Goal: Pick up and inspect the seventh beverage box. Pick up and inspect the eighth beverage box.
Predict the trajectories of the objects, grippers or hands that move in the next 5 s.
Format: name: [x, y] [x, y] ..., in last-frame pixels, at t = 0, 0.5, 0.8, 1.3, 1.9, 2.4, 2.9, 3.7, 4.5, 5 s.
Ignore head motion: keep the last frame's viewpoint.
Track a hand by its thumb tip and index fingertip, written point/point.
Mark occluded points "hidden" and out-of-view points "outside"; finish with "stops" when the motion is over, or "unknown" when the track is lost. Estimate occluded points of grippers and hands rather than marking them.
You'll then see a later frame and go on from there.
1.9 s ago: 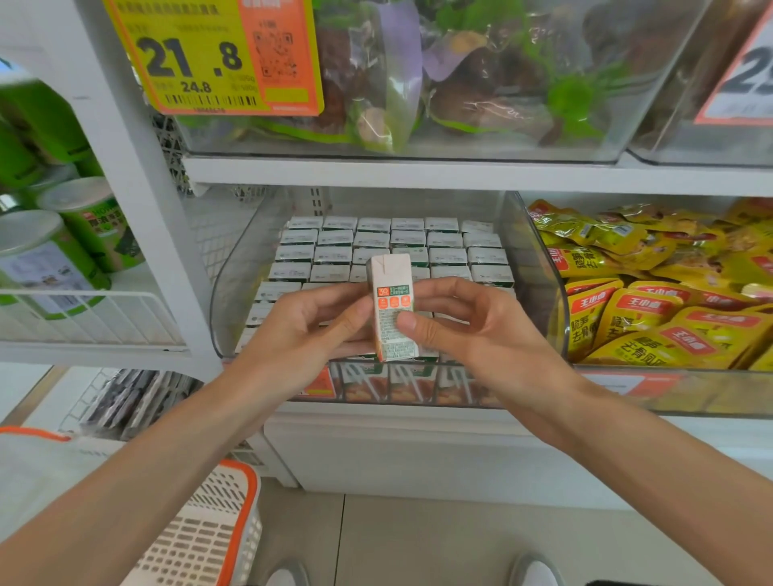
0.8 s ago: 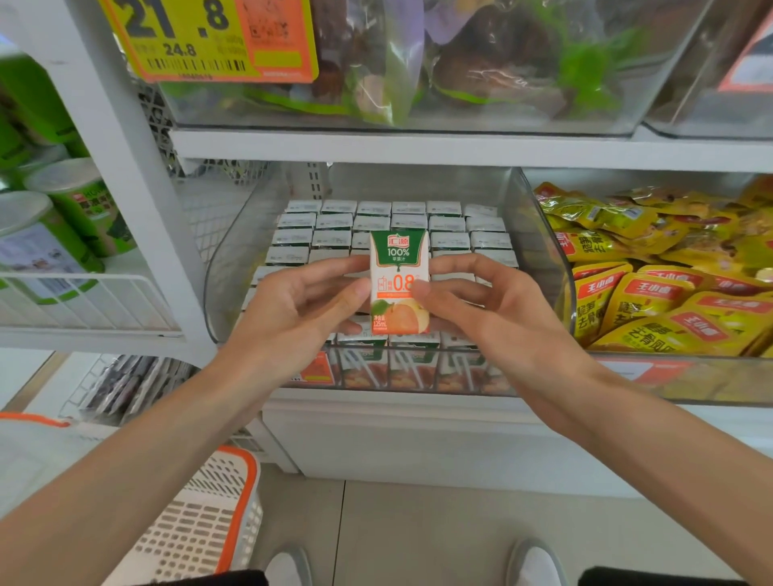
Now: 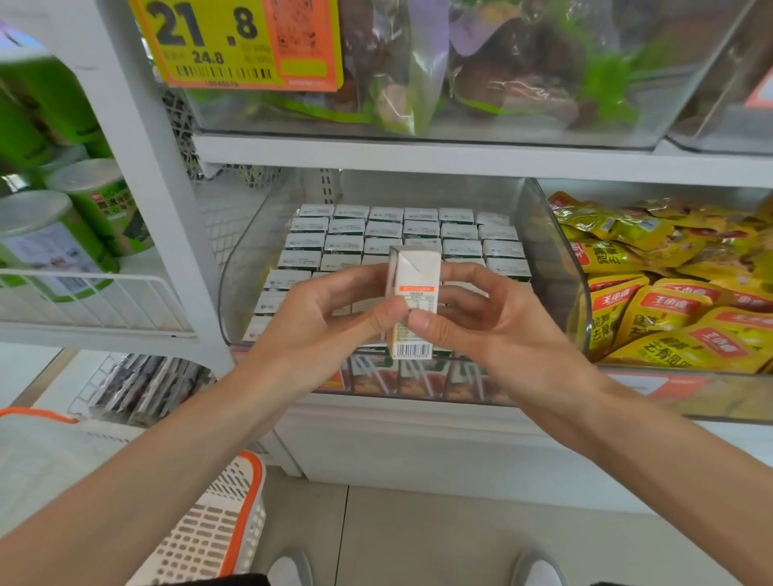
small orange juice carton: [413, 302] [409, 295] [416, 306] [419, 282] [432, 278] [420, 282] [417, 286] [539, 284] [517, 312] hidden
left hand: [404, 303]/[406, 267] [395, 318]/[387, 260] [398, 328]/[395, 280] [393, 288]/[387, 230] [384, 281]/[402, 242] [401, 307]/[382, 219] [404, 316]/[408, 262] [416, 326]/[439, 298] [398, 321]/[428, 304] [382, 319]/[413, 305]
right hand: [415, 323]/[420, 281] [418, 320]/[411, 278] [421, 337]/[418, 279] [434, 290]/[449, 237] [451, 249]/[422, 282] [432, 286]/[443, 243] [410, 321]/[408, 250] [512, 291]/[499, 244] [490, 313]/[478, 289] [464, 321]/[464, 299]

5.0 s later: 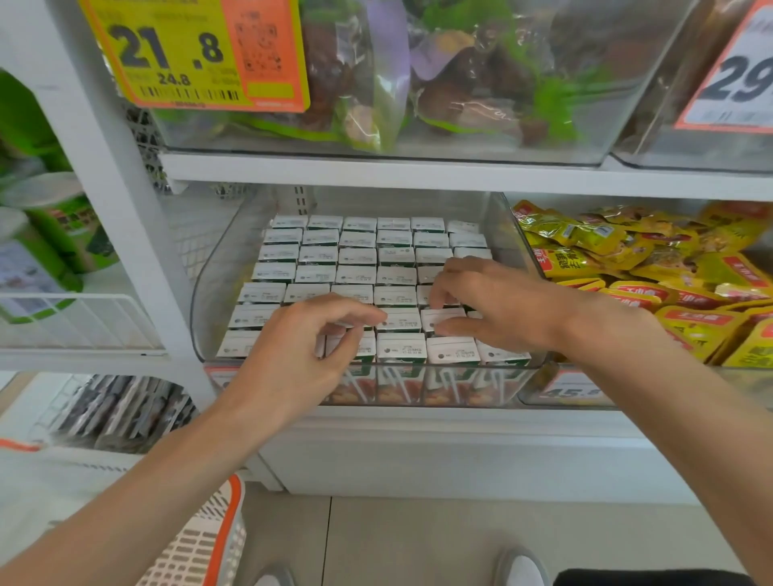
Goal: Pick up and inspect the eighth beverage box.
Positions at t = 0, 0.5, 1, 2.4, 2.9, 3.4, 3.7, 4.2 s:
small apple juice carton: [442, 319] [432, 281] [359, 292] [379, 302] stops
left hand: [357, 329]/[387, 314] [367, 322]/[380, 277] [354, 293]/[363, 266] [355, 299]/[373, 283] [369, 311]/[370, 279] [356, 307]/[358, 281] [367, 306]/[371, 270] [377, 350]/[364, 280]
right hand: [438, 327]/[437, 306] [430, 263]/[421, 234] [383, 304]/[387, 272] [387, 314]/[392, 284] [387, 314]/[380, 283] [387, 316]/[389, 293] [384, 317]/[378, 284] [385, 348]/[388, 284]

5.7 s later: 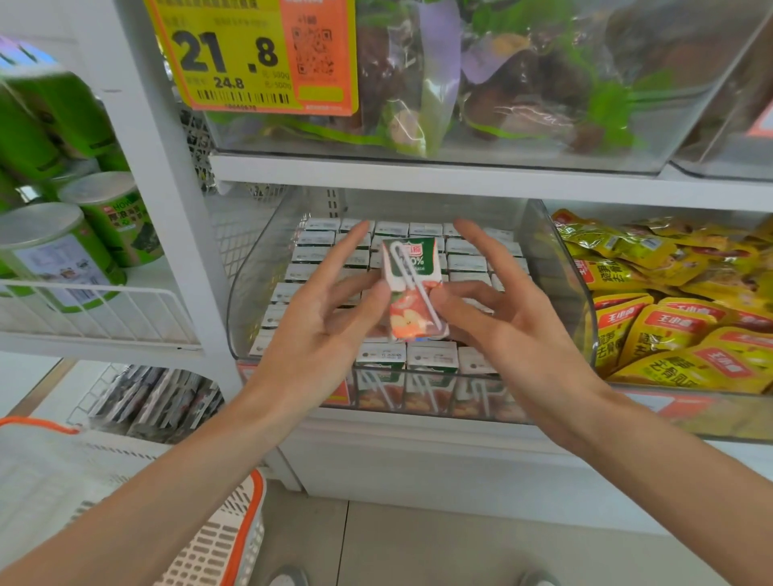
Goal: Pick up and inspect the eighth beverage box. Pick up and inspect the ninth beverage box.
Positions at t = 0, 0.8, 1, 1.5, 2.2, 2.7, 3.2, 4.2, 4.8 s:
small apple juice carton: [414, 289] [422, 299] [414, 297] [419, 303] [484, 296] [477, 324] hidden hidden [484, 326]
small apple juice carton: hidden hidden hidden hidden [429, 325] [429, 325] [429, 325] [431, 321] [412, 300]
left hand: [390, 290]/[373, 220] [381, 284]/[404, 246] [385, 286]/[394, 239] [394, 335]/[399, 284] [410, 332]/[416, 275] [400, 326]/[417, 294] [372, 321]/[392, 301] [369, 321]/[387, 304] [418, 328]/[414, 272]
right hand: [436, 289]/[461, 216] [447, 285]/[420, 278] [433, 294]/[438, 251] [425, 334]/[423, 285] [494, 291]/[483, 248] [486, 331]/[464, 300] [429, 328]/[432, 314] [432, 329]/[433, 308] [419, 308]/[427, 239]

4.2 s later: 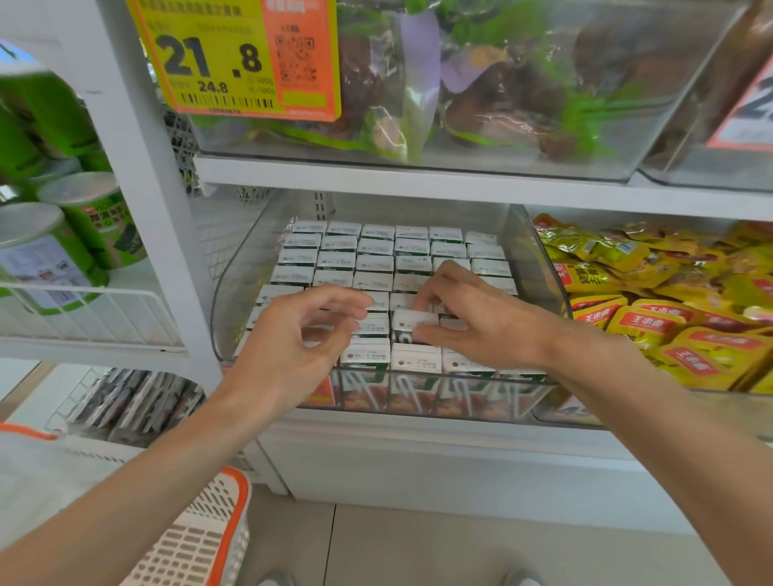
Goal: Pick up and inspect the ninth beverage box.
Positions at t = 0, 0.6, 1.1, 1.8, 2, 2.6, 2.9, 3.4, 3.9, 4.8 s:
small apple juice carton: [414, 323] [393, 301] [398, 308] [395, 304] [392, 305] [387, 307] [386, 301] [396, 300] [394, 304] [413, 286]
left hand: [354, 323]/[371, 305] [401, 329]/[397, 274] [404, 344]/[399, 281] [379, 302]/[400, 289] [381, 304]/[381, 278] [365, 312]/[369, 279] [366, 306]/[371, 278] [364, 302]/[374, 278] [388, 319]/[395, 282] [374, 292]/[395, 267]
right hand: [416, 330]/[417, 310] [401, 309]/[410, 242] [414, 333]/[414, 292] [410, 307]/[402, 295] [410, 307]/[410, 284] [409, 326]/[404, 299] [421, 302]/[408, 292] [427, 306]/[412, 285] [407, 308]/[404, 286] [441, 267]/[396, 285]

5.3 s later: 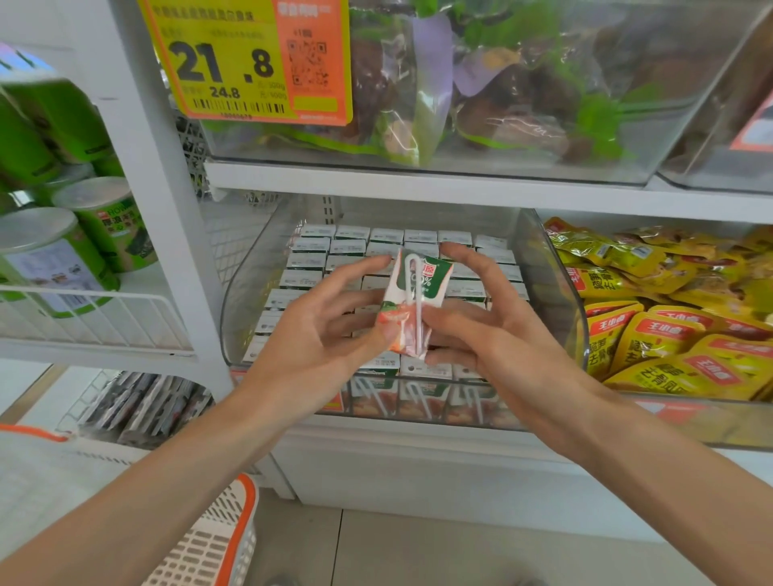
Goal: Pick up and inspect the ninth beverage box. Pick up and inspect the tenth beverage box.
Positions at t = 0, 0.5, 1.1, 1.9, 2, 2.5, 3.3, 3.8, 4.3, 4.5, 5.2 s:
small apple juice carton: [413, 303] [395, 314] [435, 305] [420, 329] [419, 328] hidden hidden hidden hidden hidden hidden
small apple juice carton: hidden hidden [375, 328] [375, 328] [375, 328] [372, 328] [363, 294] [397, 296] [410, 302] [403, 301] [401, 309]
left hand: [397, 327]/[393, 259] [378, 341]/[377, 294] [362, 314]/[378, 287] [327, 313]/[351, 293] [323, 313]/[345, 294] [315, 314]/[336, 295] [360, 315]/[364, 271] [387, 306]/[390, 271] [390, 306]/[407, 279] [381, 300]/[410, 293] [388, 317]/[383, 293]
right hand: [423, 307]/[437, 248] [400, 342]/[403, 288] [437, 297]/[437, 256] [416, 326]/[408, 309] [398, 324]/[392, 302] [372, 340]/[364, 310] [366, 276]/[361, 242] [424, 308]/[427, 279] [438, 290]/[419, 289] [428, 303]/[416, 288] [430, 303]/[419, 280]

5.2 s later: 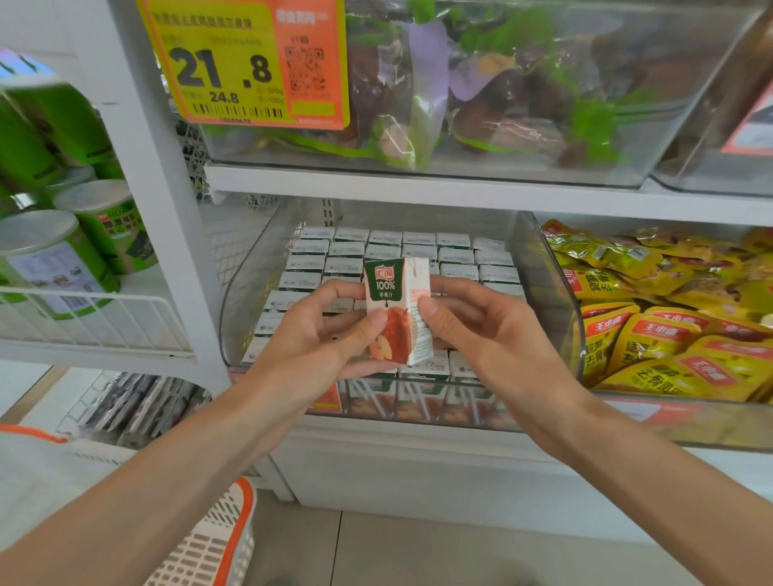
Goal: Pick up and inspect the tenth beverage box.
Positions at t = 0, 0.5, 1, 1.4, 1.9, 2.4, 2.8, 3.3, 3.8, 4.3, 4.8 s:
small apple juice carton: [399, 311] [408, 300] [405, 311] [410, 307] [410, 301] [416, 308] [411, 294] [425, 311] [411, 299] [409, 298] [375, 299]
left hand: [385, 318]/[381, 295] [377, 307]/[385, 281] [394, 317]/[403, 283] [392, 327]/[393, 292] [380, 313]/[386, 281] [377, 305]/[399, 284] [394, 319]/[394, 278] [418, 348]/[417, 291] [419, 350]/[405, 299] [389, 335]/[393, 280] [364, 331]/[345, 291]
right hand: [427, 305]/[416, 281] [430, 302]/[426, 282] [410, 307]/[409, 291] [424, 299]/[416, 281] [424, 291]/[429, 262] [432, 285]/[418, 295] [424, 291]/[431, 247] [439, 283]/[418, 286] [396, 323]/[421, 244] [377, 326]/[423, 264] [360, 331]/[355, 258]

